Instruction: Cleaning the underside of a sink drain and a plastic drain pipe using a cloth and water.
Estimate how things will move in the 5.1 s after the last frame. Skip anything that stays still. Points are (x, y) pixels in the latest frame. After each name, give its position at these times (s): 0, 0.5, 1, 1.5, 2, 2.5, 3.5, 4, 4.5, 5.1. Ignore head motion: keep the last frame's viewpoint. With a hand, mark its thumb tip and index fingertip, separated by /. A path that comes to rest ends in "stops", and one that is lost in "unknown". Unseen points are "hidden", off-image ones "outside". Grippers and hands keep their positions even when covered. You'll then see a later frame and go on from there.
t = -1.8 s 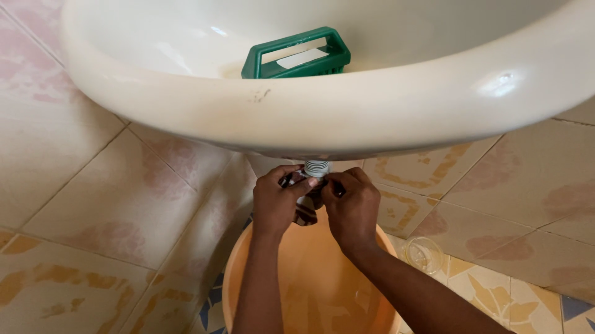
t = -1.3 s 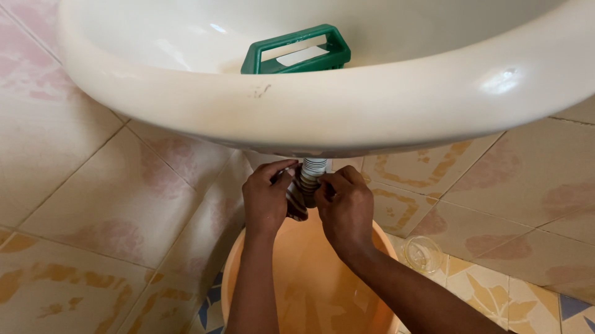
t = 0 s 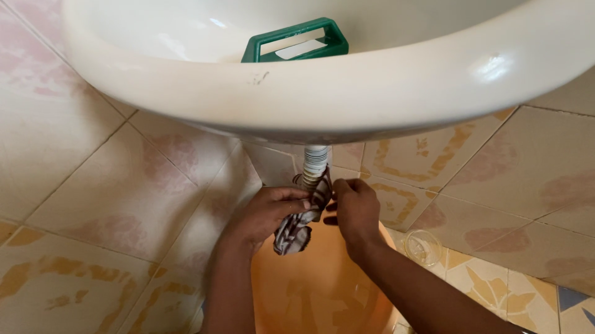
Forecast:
maroon and white striped cloth: (301, 219) (316, 208) (306, 197) (299, 197) (298, 196) (307, 203) (297, 220) (303, 213) (311, 213) (305, 219)
left hand: (307, 205)/(311, 201) (316, 197)/(319, 206) (302, 193)/(286, 170) (304, 200)/(303, 159) (304, 200)/(300, 160) (309, 206)/(290, 164) (290, 185)/(296, 205) (294, 189)/(287, 204) (318, 196)/(314, 191) (289, 189)/(301, 204)
right hand: (338, 183)/(331, 191) (360, 173)/(354, 179) (330, 178)/(326, 169) (315, 190)/(321, 176) (319, 191)/(320, 176) (344, 186)/(332, 193) (335, 188)/(325, 186) (329, 190)/(324, 189) (338, 179)/(334, 187) (338, 187)/(332, 183)

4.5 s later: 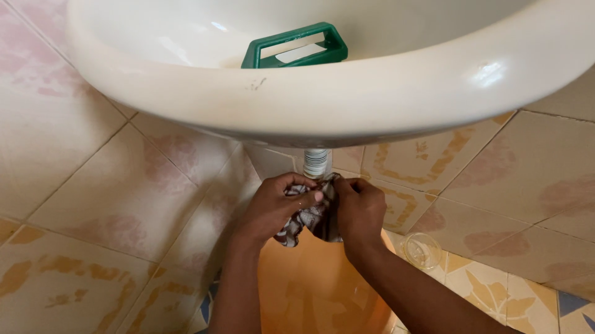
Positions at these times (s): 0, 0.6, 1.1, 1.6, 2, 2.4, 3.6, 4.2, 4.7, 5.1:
maroon and white striped cloth: (311, 212) (306, 218) (305, 209) (300, 203) (298, 214) (297, 211) (298, 217) (305, 211) stops
left hand: (319, 195)/(315, 190) (290, 188)/(302, 204) (303, 198)/(297, 197) (301, 194)/(308, 178) (305, 198)/(310, 191) (306, 193)/(300, 162) (305, 193)/(307, 163) (307, 190)/(309, 163) (310, 189)/(310, 164) (310, 190)/(312, 172)
right hand: (339, 179)/(335, 187) (338, 186)/(333, 182) (342, 188)/(348, 174) (332, 168)/(340, 177) (324, 177)/(332, 169) (317, 186)/(318, 174) (320, 183)/(318, 177) (333, 184)/(340, 181) (329, 176)/(334, 175) (332, 173)/(338, 173)

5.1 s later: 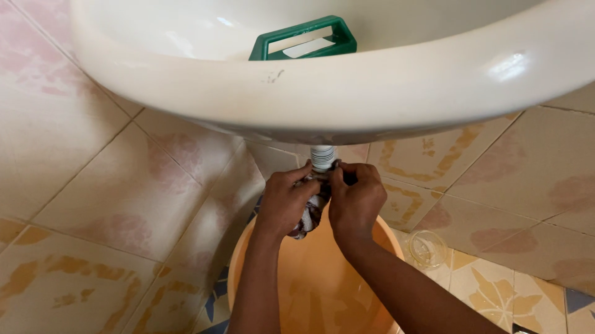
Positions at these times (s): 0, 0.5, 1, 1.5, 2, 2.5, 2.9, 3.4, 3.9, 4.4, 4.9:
maroon and white striped cloth: (312, 209) (313, 205) (315, 201) (314, 209) (315, 207) (321, 192) (320, 192) (321, 191) (318, 198) (319, 195) (315, 200)
left hand: (315, 186)/(316, 168) (314, 182)/(319, 162) (316, 180)/(316, 164) (317, 184)/(317, 164) (315, 184)/(313, 155) (325, 167)/(318, 159) (323, 169)/(323, 159) (322, 169)/(318, 156) (319, 172)/(318, 154) (318, 173)/(315, 154) (318, 173)/(322, 155)
right hand: (337, 169)/(343, 168) (332, 173)/(336, 163) (346, 165)/(349, 162) (332, 175)/(333, 165) (331, 176)/(329, 167) (344, 160)/(340, 156) (341, 163)/(336, 154) (343, 166)/(341, 165) (331, 174)/(333, 164) (338, 171)/(336, 158) (327, 180)/(326, 169)

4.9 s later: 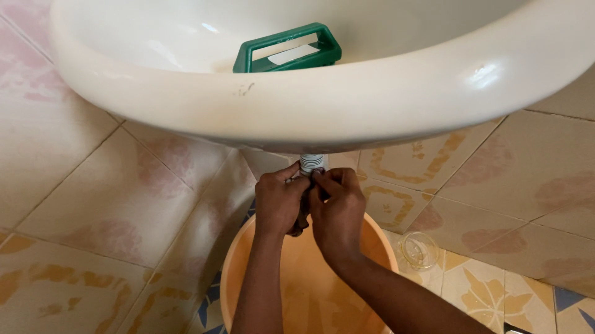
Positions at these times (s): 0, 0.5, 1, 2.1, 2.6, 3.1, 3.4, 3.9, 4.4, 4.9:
maroon and white striped cloth: (304, 206) (289, 199) (272, 189) (286, 186) (282, 180) (285, 184) (281, 181) (281, 175) (290, 190) (292, 193)
left hand: (306, 178)/(310, 160) (295, 169)/(298, 175) (279, 175)/(270, 170) (298, 177)/(298, 168) (293, 172)/(294, 162) (299, 177)/(301, 166) (296, 173)/(298, 163) (290, 166)/(293, 156) (295, 169)/(298, 155) (293, 173)/(294, 157)
right hand: (315, 186)/(315, 175) (305, 196)/(300, 169) (342, 176)/(339, 165) (327, 178)/(315, 161) (322, 181)/(313, 161) (324, 180)/(314, 168) (322, 180)/(313, 167) (329, 177)/(316, 166) (328, 165)/(319, 161) (331, 165)/(327, 162)

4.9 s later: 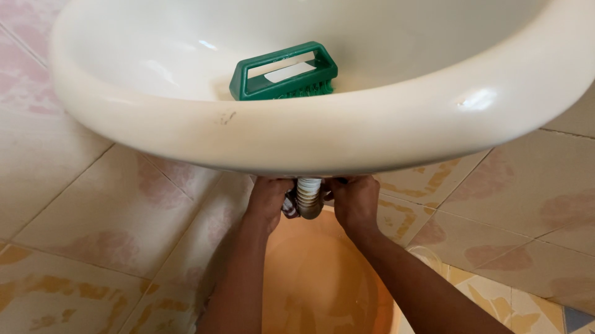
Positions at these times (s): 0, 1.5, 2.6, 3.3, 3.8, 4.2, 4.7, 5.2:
maroon and white striped cloth: (290, 204) (289, 210) (280, 179) (266, 179) (280, 183) (290, 183) stops
left hand: (292, 184)/(292, 168) (300, 184)/(300, 175) (288, 175)/(283, 172) (244, 167)/(241, 162) (297, 182)/(295, 169) (316, 188)/(304, 173) (312, 185)/(303, 171) (311, 185)/(303, 165)
right hand: (329, 177)/(325, 174) (318, 190)/(316, 176) (321, 181)/(325, 177) (321, 182)/(322, 171) (325, 180)/(327, 168) (323, 181)/(326, 168) (325, 176)/(326, 172) (327, 178)/(324, 165)

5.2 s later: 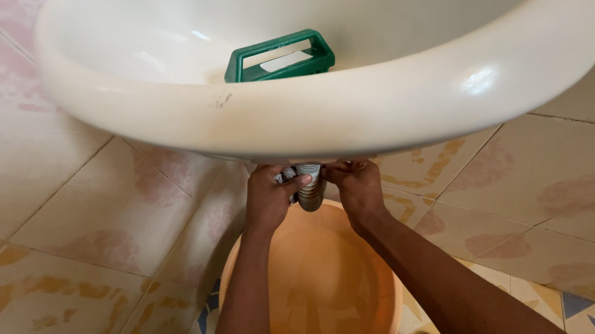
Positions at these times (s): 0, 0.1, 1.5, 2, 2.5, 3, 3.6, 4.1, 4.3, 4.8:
maroon and white striped cloth: (286, 178) (285, 183) (283, 183) (287, 199) (288, 200) (287, 198) (286, 194) (278, 214) (278, 237) (289, 224)
left hand: (309, 179)/(300, 159) (305, 185)/(296, 165) (297, 179)/(294, 163) (294, 176)/(291, 170) (296, 176)/(293, 167) (296, 174)/(294, 164) (300, 178)/(294, 167) (280, 197)/(284, 187) (285, 216)/(291, 209) (297, 202)/(297, 198)
right hand: (324, 172)/(321, 159) (333, 169)/(327, 159) (318, 177)/(321, 163) (319, 173)/(322, 167) (320, 174)/(320, 161) (318, 173)/(317, 164) (318, 175)/(316, 162) (337, 178)/(333, 178) (316, 208)/(312, 213) (320, 197)/(319, 199)

